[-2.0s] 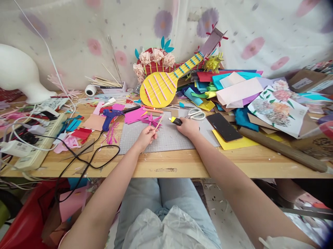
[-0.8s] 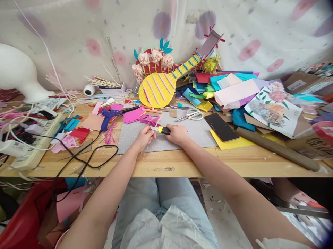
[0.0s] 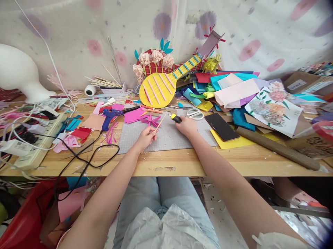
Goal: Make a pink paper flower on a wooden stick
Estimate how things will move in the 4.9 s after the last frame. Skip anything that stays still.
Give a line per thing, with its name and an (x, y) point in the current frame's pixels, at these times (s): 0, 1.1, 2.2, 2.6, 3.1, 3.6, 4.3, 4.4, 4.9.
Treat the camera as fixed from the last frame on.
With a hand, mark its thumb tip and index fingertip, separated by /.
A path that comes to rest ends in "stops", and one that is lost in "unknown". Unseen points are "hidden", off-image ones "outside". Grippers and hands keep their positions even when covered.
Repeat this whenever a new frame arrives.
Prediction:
black and yellow utility knife: (179, 120) (169, 132) (167, 130) (172, 122) (177, 122) (173, 126) (171, 124) (174, 123) (180, 122)
right hand: (177, 123)/(179, 122) (167, 134)/(168, 132) (166, 133)/(167, 130) (170, 125)/(170, 124) (175, 124)/(176, 122) (172, 128)/(173, 126) (171, 126)/(171, 124) (172, 125)/(172, 123) (178, 124)/(179, 122)

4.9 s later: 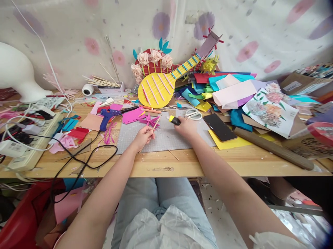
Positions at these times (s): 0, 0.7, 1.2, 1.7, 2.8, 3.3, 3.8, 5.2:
black and yellow utility knife: (178, 122) (168, 129) (169, 129) (185, 118) (174, 127) (171, 125) (169, 131) (170, 128)
right hand: (177, 124)/(178, 122) (168, 132)/(168, 130) (169, 132)/(170, 129) (181, 120)/(183, 120) (172, 130)/(173, 128) (172, 125)/(172, 123) (167, 135)/(168, 132) (170, 131)/(170, 129)

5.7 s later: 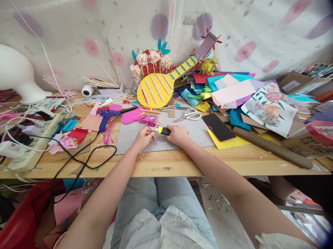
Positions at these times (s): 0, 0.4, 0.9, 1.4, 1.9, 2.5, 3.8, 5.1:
black and yellow utility knife: (168, 131) (186, 118) (168, 130) (179, 126) (171, 125) (168, 132) (174, 124) (190, 121)
left hand: (156, 132)/(152, 133) (156, 133)/(153, 133) (157, 132)/(153, 132) (157, 133)/(153, 132) (157, 133)/(153, 132) (156, 131)/(152, 132) (157, 133)/(153, 133) (152, 123)/(153, 126)
right hand: (166, 135)/(167, 133) (184, 121)/(185, 120) (167, 133)/(167, 131) (178, 128)/(178, 126) (173, 126)/(173, 124) (166, 135)/(167, 133) (174, 127)/(175, 125) (156, 112)/(156, 118)

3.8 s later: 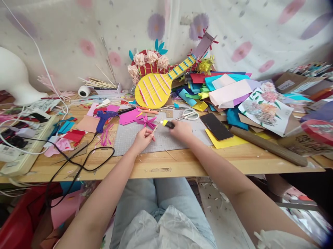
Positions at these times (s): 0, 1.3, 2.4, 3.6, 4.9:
black and yellow utility knife: (172, 125) (188, 121) (188, 121) (171, 126) (174, 122)
left hand: (156, 134)/(152, 134) (151, 124)/(151, 127) (146, 121)/(145, 119) (153, 129)/(155, 125) (156, 131)/(159, 127)
right hand: (173, 128)/(174, 126) (154, 113)/(155, 119) (155, 128)/(155, 130) (166, 127)/(168, 122) (172, 122)/(175, 121)

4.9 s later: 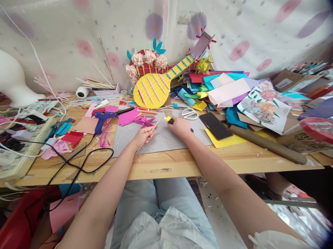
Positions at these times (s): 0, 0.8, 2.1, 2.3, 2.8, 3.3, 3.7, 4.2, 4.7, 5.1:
black and yellow utility knife: (173, 122) (176, 122) (176, 119) (176, 123) (177, 119) (170, 127) (175, 124) (182, 120) (180, 119) (169, 132)
right hand: (171, 122)/(174, 121) (172, 123)/(174, 122) (172, 121)/(174, 121) (174, 123)/(176, 122) (173, 121)/(175, 120) (164, 129)/(166, 127) (171, 124)/(174, 123) (178, 120)/(180, 120) (176, 121)/(179, 121) (164, 134)/(165, 131)

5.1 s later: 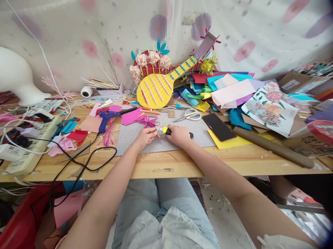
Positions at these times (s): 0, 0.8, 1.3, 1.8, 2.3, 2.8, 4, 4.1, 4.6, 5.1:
thin wooden stick: (153, 134) (154, 131) (153, 133) (153, 133) (152, 133) (152, 134) (149, 137) (148, 134) (148, 124) (151, 122)
black and yellow utility knife: (171, 131) (182, 117) (171, 128) (170, 131) (171, 129) (172, 128) (188, 116) (187, 115) (190, 119) (190, 119)
left hand: (159, 133)/(161, 133) (159, 132)/(161, 128) (158, 132)/(161, 129) (159, 132)/(161, 133) (159, 131)/(162, 128) (159, 131)/(162, 128) (157, 130)/(159, 127) (153, 129)/(157, 125) (148, 114)/(148, 116) (146, 114)/(145, 116)
right hand: (166, 134)/(167, 131) (178, 120)/(179, 119) (169, 127)/(171, 125) (165, 133)/(167, 130) (167, 130)/(169, 128) (168, 129)/(170, 127) (183, 117)/(188, 115) (182, 117)/(187, 113) (153, 119)/(153, 118) (153, 124)/(157, 127)

